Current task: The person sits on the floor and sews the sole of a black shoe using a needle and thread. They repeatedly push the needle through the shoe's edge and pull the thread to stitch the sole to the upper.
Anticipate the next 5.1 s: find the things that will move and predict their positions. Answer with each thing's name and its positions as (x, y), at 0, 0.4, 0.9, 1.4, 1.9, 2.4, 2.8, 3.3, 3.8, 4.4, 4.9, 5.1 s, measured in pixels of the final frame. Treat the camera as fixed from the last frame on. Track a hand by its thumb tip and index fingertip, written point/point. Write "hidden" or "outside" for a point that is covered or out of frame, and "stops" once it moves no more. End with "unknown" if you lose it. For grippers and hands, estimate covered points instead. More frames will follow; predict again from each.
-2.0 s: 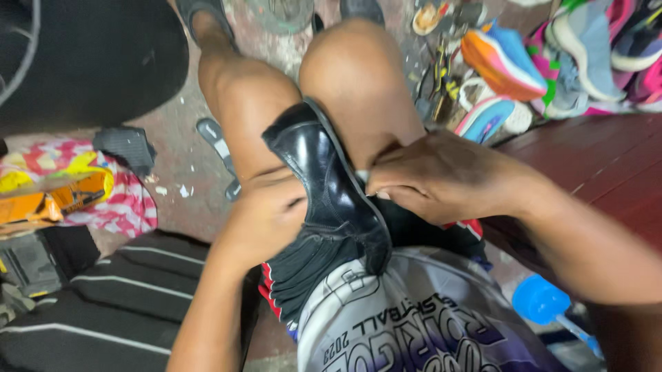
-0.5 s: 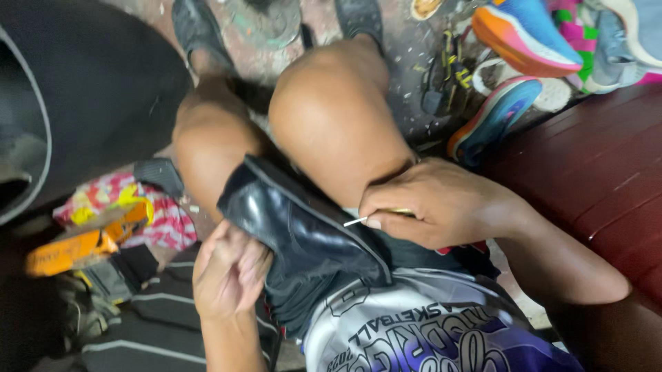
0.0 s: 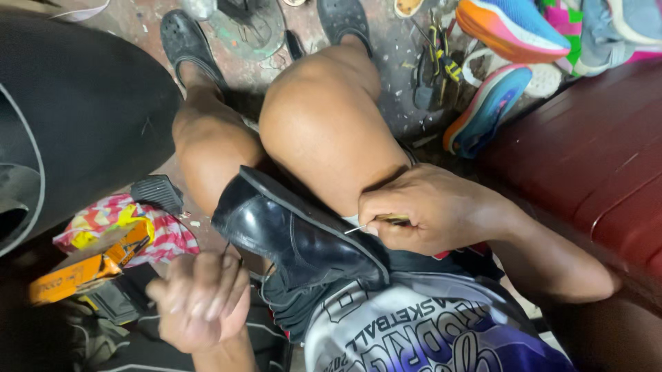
black leather shoe: (298, 236) (300, 230) (296, 226) (295, 224) (299, 221) (294, 224) (277, 215) (286, 212) (284, 240) (279, 250) (264, 229) (264, 227)
sewing awl with brass handle: (385, 221) (348, 233) (341, 230) (338, 231) (355, 215) (393, 186) (380, 203) (372, 243) (359, 280) (370, 253) (432, 248) (385, 246)
black thread: (225, 250) hidden hidden hidden hidden (361, 206) (344, 224) (323, 247) (300, 273) (301, 283) (355, 266) (348, 270)
left hand: (154, 274)/(179, 310) (279, 240)/(294, 241) (308, 243)/(307, 245) (316, 258)/(315, 243) (290, 242)/(291, 253) (296, 254)/(273, 251) (380, 226)/(361, 210) (330, 250)/(329, 245) (264, 303)/(249, 271) (240, 333)/(221, 295) (336, 285)/(319, 236) (353, 281)/(330, 206)
right hand: (377, 225)/(374, 221) (360, 237)/(353, 227) (359, 236)/(356, 229) (363, 248)/(352, 229) (355, 232)/(394, 211) (385, 197)/(419, 192) (385, 204)/(403, 195) (370, 258)/(379, 228) (349, 266)/(338, 258) (356, 261)/(330, 206) (389, 266)/(383, 261) (353, 266)/(349, 252)

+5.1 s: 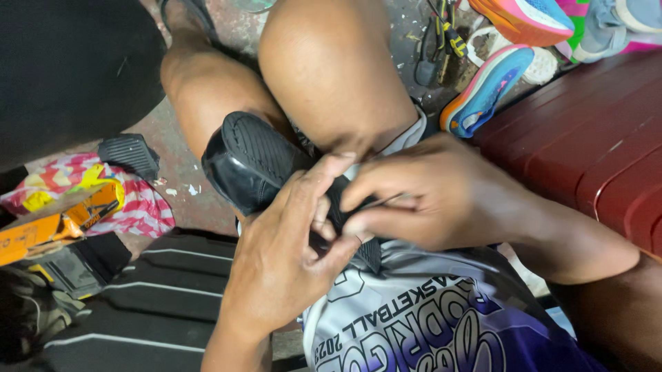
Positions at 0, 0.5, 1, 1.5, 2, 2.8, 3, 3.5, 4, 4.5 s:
black leather shoe: (267, 170) (269, 160) (263, 158) (289, 184) (283, 184) (296, 192) (292, 183) (298, 181) (303, 183) (303, 187)
sewing awl with brass handle: (398, 198) (375, 207) (354, 215) (382, 198) (370, 198) (363, 187) (361, 184) (452, 139) (432, 110) (410, 113)
black thread: (357, 222) (374, 129) (299, 120) (320, 138) (207, 213) (326, 148) (343, 188) (356, 130) (382, 171) (374, 164)
left hand: (361, 237)/(343, 146) (376, 230)/(334, 120) (356, 229)/(343, 150) (281, 216)/(287, 211) (152, 199)/(141, 244) (275, 204)/(278, 206) (220, 200)/(213, 225) (239, 187)/(241, 184) (304, 210)/(301, 203) (292, 232)/(300, 207)
right hand: (362, 220)/(358, 206) (442, 83)/(444, 48) (373, 208)/(348, 180) (346, 245)/(333, 178) (333, 236)/(324, 176) (385, 211)/(361, 133) (359, 228)/(332, 158) (422, 163)/(427, 154) (423, 131)/(427, 153) (399, 129)/(407, 150)

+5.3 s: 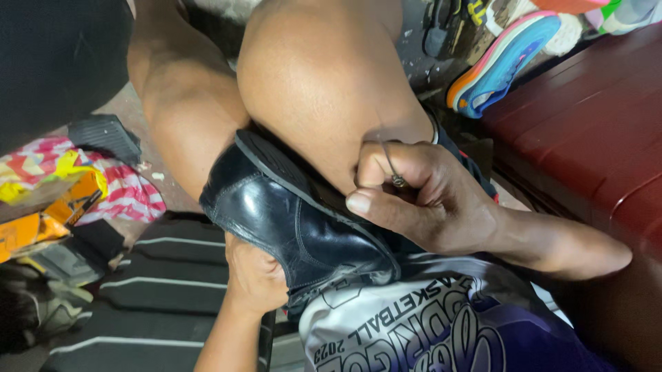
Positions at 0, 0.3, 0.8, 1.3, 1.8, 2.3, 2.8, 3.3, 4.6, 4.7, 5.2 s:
black leather shoe: (298, 219) (302, 225) (269, 234) (285, 253) (292, 250) (285, 244) (284, 228) (301, 224) (300, 217) (303, 222) (295, 230)
sewing awl with brass handle: (396, 178) (403, 170) (421, 164) (438, 158) (377, 246) (324, 301) (337, 251) (354, 229) (341, 234) (382, 225) (382, 214)
black thread: (362, 191) (354, 184) hidden hidden hidden hidden hidden (199, 237) (199, 237) (204, 239) (229, 249)
left hand: (324, 252)/(312, 227) (286, 257)/(303, 237) (263, 281)/(242, 225) (248, 290)/(232, 206) (257, 291)/(237, 198) (268, 291)/(260, 206) (294, 256)/(285, 250) (292, 249)/(303, 232) (313, 246)/(304, 225) (282, 246)/(275, 238) (229, 247)/(228, 235)
right hand: (360, 204)/(389, 208) (371, 187)/(393, 202) (490, 134)/(469, 141) (470, 177)/(451, 159) (413, 256)/(386, 242) (373, 299)/(332, 301) (393, 268)/(358, 252) (391, 222)/(362, 223) (352, 234)/(354, 229) (360, 235)/(356, 229) (375, 225)/(354, 222)

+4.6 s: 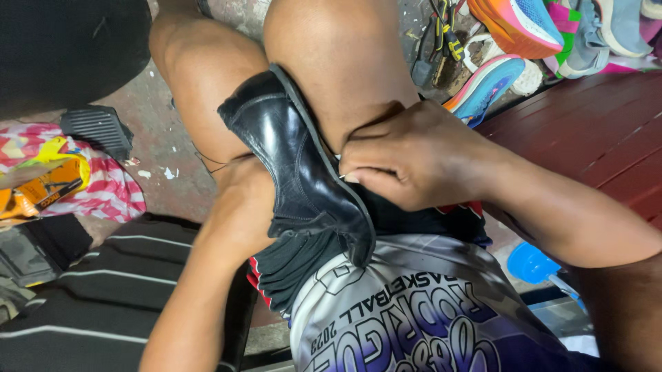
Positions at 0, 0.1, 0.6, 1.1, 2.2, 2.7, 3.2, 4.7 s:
black leather shoe: (303, 167) (307, 169) (302, 165) (300, 165) (302, 160) (300, 164) (309, 162) (283, 149)
sewing awl with brass handle: (344, 177) (384, 166) (385, 156) (384, 155) (351, 172) (355, 176) (419, 142) (423, 199)
black thread: (212, 165) (216, 168) (236, 183) (255, 196) hidden (211, 152) (383, 155) (388, 206)
left hand: (312, 202)/(306, 179) (283, 195)/(277, 187) (234, 179)/(235, 165) (203, 189)/(207, 196) (319, 186)/(315, 179) (311, 187)/(309, 184) (277, 173)/(282, 165) (329, 217)/(313, 157)
right hand: (355, 176)/(357, 172) (363, 175)/(359, 171) (377, 168)/(357, 164) (372, 167)/(355, 169) (364, 180)/(354, 168) (368, 186)/(386, 168) (415, 151)/(457, 151) (393, 230)/(399, 230)

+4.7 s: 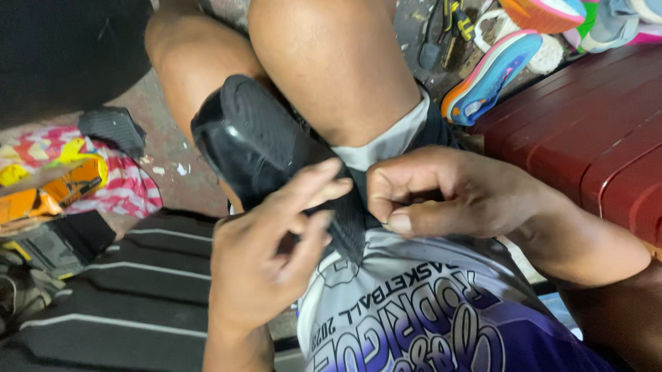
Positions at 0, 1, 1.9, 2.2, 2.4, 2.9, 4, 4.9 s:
black leather shoe: (271, 150) (274, 129) (285, 158) (283, 154) (295, 165) (299, 164) (300, 171) (283, 208)
sewing awl with brass handle: (419, 198) (363, 203) (376, 184) (379, 181) (378, 178) (374, 170) (388, 139) (435, 151)
black thread: (381, 207) (398, 92) (390, 107) (386, 89) (386, 92) (409, 99) hidden (194, 164)
left hand: (322, 218)/(302, 157) (365, 218)/(349, 138) (138, 168)/(125, 213) (251, 188)/(241, 194) (279, 197)/(261, 197) (260, 184)/(243, 193) (331, 202)/(315, 159) (281, 233)/(264, 184)
right hand: (387, 231)/(394, 231) (384, 197)/(363, 158) (334, 221)/(332, 156) (343, 225)/(341, 127) (393, 229)/(374, 116) (375, 196)/(373, 169) (360, 150)/(390, 161) (451, 155)/(438, 135)

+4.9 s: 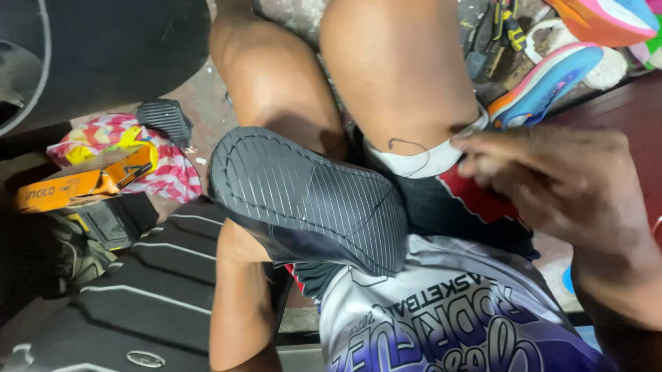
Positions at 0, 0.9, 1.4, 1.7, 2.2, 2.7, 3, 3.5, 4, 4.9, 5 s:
black leather shoe: (308, 202) (310, 210) (325, 190) (335, 182) (335, 173) (340, 173) (349, 170) (348, 174) (343, 175) stops
sewing awl with brass handle: (468, 155) (361, 254) (378, 199) (380, 193) (387, 187) (393, 182) (434, 170) (440, 171) (400, 179) stops
black thread: (405, 145) (405, 145) (405, 145) (405, 145) (405, 145) (405, 145) (262, 152) (262, 133) (258, 152) (261, 149) (262, 148)
left hand: (305, 225)/(292, 177) (307, 239)/(292, 189) (316, 204)/(311, 153) (326, 200)/(326, 163) (345, 198)/(347, 168) (184, 165)/(192, 174) (326, 187)/(324, 175) (273, 185)/(285, 195) (314, 185)/(315, 190) (331, 188)/(340, 180) (334, 189)/(344, 178)
right hand: (484, 160)/(473, 139) (421, 264)/(375, 243) (417, 208)/(389, 191) (418, 198)/(386, 187) (396, 197)/(398, 187) (405, 180)/(398, 175) (412, 177)/(404, 171) stops

